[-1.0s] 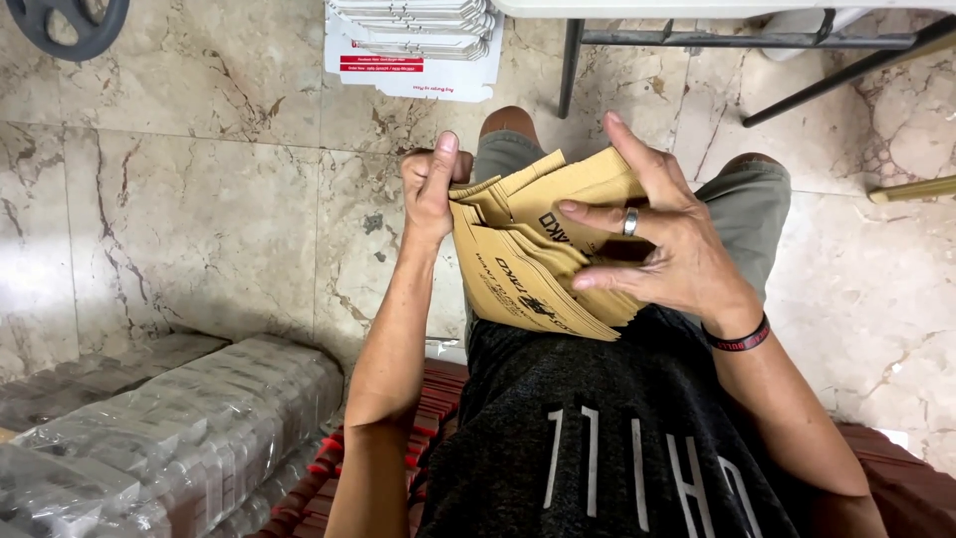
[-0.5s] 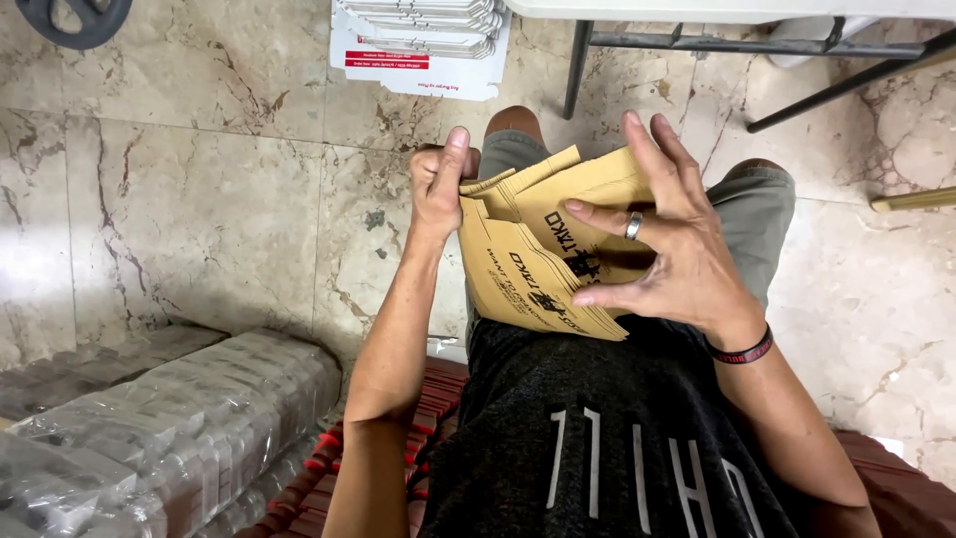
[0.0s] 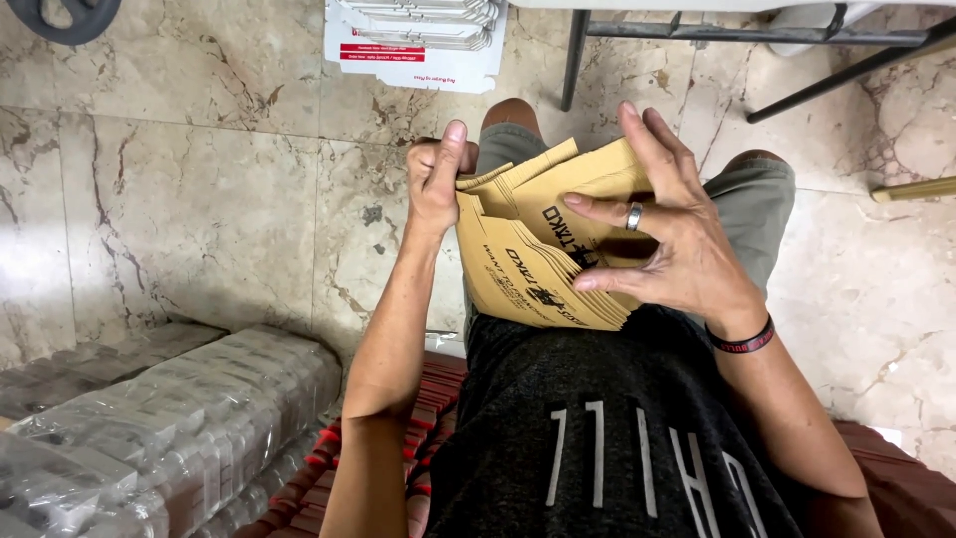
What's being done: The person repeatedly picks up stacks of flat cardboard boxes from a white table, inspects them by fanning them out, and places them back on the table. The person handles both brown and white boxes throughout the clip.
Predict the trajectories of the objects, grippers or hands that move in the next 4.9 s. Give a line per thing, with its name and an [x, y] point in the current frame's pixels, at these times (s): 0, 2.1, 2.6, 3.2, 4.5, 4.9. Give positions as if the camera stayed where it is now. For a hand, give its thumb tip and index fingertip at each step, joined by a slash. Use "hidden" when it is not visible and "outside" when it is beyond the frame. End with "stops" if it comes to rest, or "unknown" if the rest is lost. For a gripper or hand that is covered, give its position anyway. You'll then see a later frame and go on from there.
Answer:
stack of flat brown cardboard boxes: [547, 242] [685, 106] outside outside outside outside
left hand: [458, 133]/[438, 187] [495, 139]/[524, 87] outside outside outside outside
right hand: [577, 288]/[569, 206] outside outside outside outside outside

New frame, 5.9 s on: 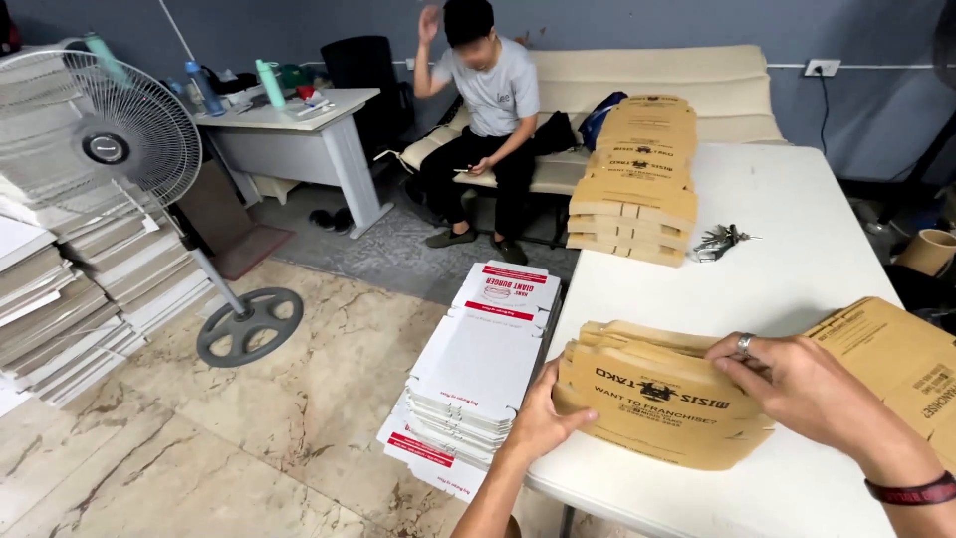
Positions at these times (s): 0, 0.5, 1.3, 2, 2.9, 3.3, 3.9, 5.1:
right hand: [723, 367]/[709, 373] [760, 350]/[751, 344] [777, 344]/[766, 353] [770, 339]/[760, 340] [735, 357]/[775, 382] [724, 362]/[725, 358] [740, 370]/[741, 385] [724, 362]/[716, 344]

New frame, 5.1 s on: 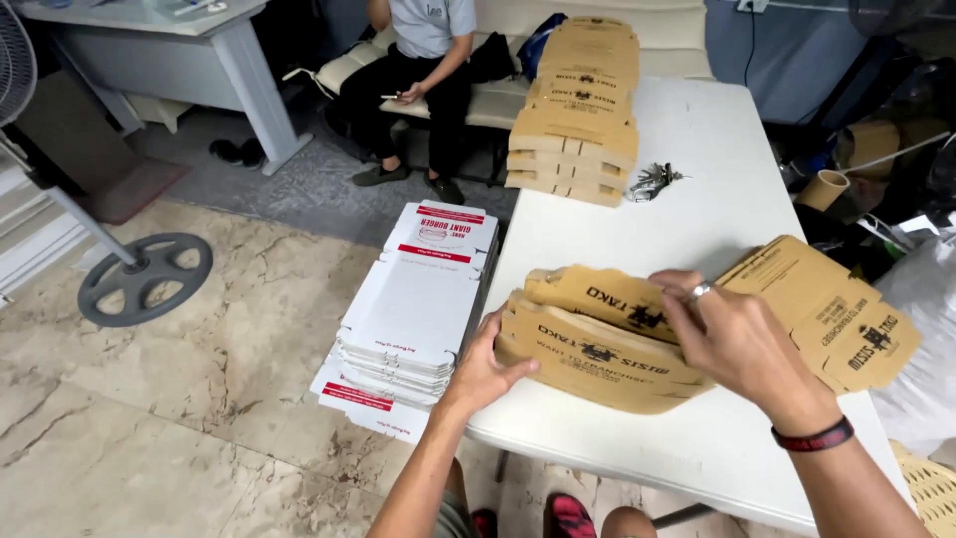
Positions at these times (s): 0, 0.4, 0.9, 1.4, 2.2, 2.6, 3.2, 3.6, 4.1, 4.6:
stack of flat brown cardboard boxes: [605, 341] [608, 339] [604, 337] [592, 334] [559, 297] [559, 256] [554, 269] stops
left hand: [536, 362]/[512, 302] [535, 361]/[510, 302] [540, 366]/[519, 308] [538, 362]/[500, 299] [509, 306]/[496, 290] [512, 259]/[500, 257] [508, 275]/[495, 271] [533, 267]/[511, 231] [771, 280]/[743, 260] [764, 283]/[749, 266]
right hand: [665, 305]/[658, 287] [657, 321]/[640, 315] [668, 380]/[699, 317] [654, 382]/[682, 349] [619, 320]/[635, 336] [612, 272]/[628, 286] [617, 295]/[632, 302] [675, 361]/[672, 377] [891, 344]/[871, 356] [878, 365]/[872, 364]

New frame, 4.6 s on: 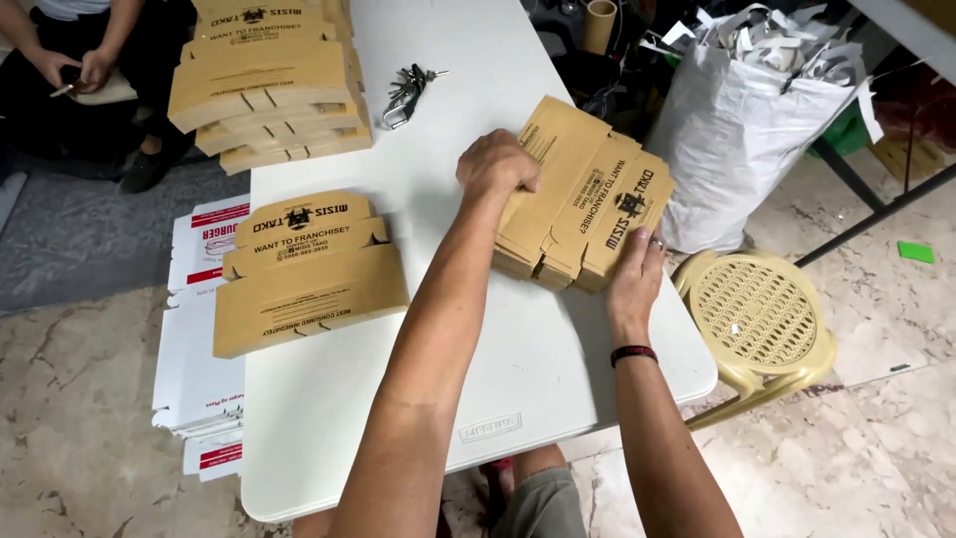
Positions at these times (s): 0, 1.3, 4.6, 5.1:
stack of flat brown cardboard boxes: [580, 190] [349, 417] hidden hidden
left hand: [532, 185]/[515, 169] [258, 466]/[244, 407] unknown
right hand: [647, 234]/[650, 225] [347, 432]/[343, 347] [525, 212]/[522, 225] unknown

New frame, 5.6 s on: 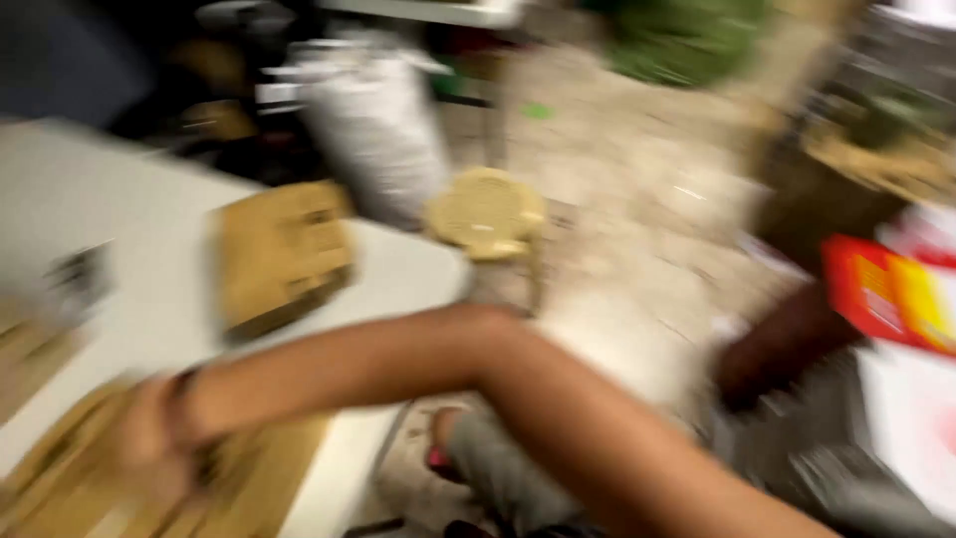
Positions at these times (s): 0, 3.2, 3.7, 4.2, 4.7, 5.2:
stack of flat brown cardboard boxes: [209, 478] outside outside outside outside outside
left hand: [315, 483]/[300, 468] outside outside outside outside [437, 521]/outside
right hand: [196, 430]/[197, 406] outside unknown

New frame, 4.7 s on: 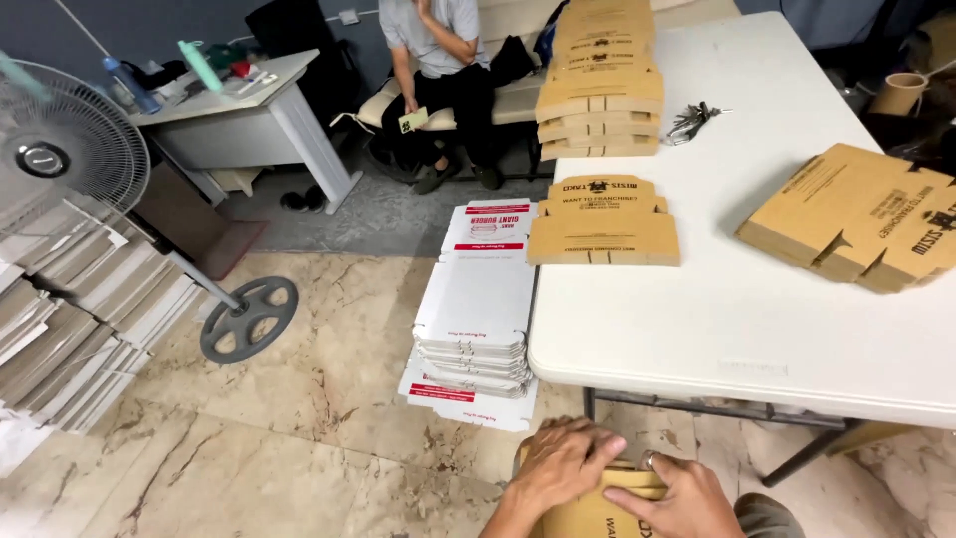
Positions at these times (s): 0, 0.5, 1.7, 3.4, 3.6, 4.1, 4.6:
stack of flat brown cardboard boxes: [605, 501] [597, 495] [583, 489] [592, 483] [588, 485] [563, 501] [570, 492]
left hand: [619, 437]/[616, 441] [592, 414]/[571, 460] [576, 442]/[577, 473] [591, 443]/[569, 490] [589, 445]/[566, 488] [583, 435]/[553, 488] [593, 447]/[581, 451]
right hand: [608, 495]/[647, 492] [595, 470]/[607, 474] [590, 484]/[622, 483] [610, 475]/[636, 484] [587, 491]/[618, 483] [583, 504]/[632, 496] [590, 500]/[636, 467]

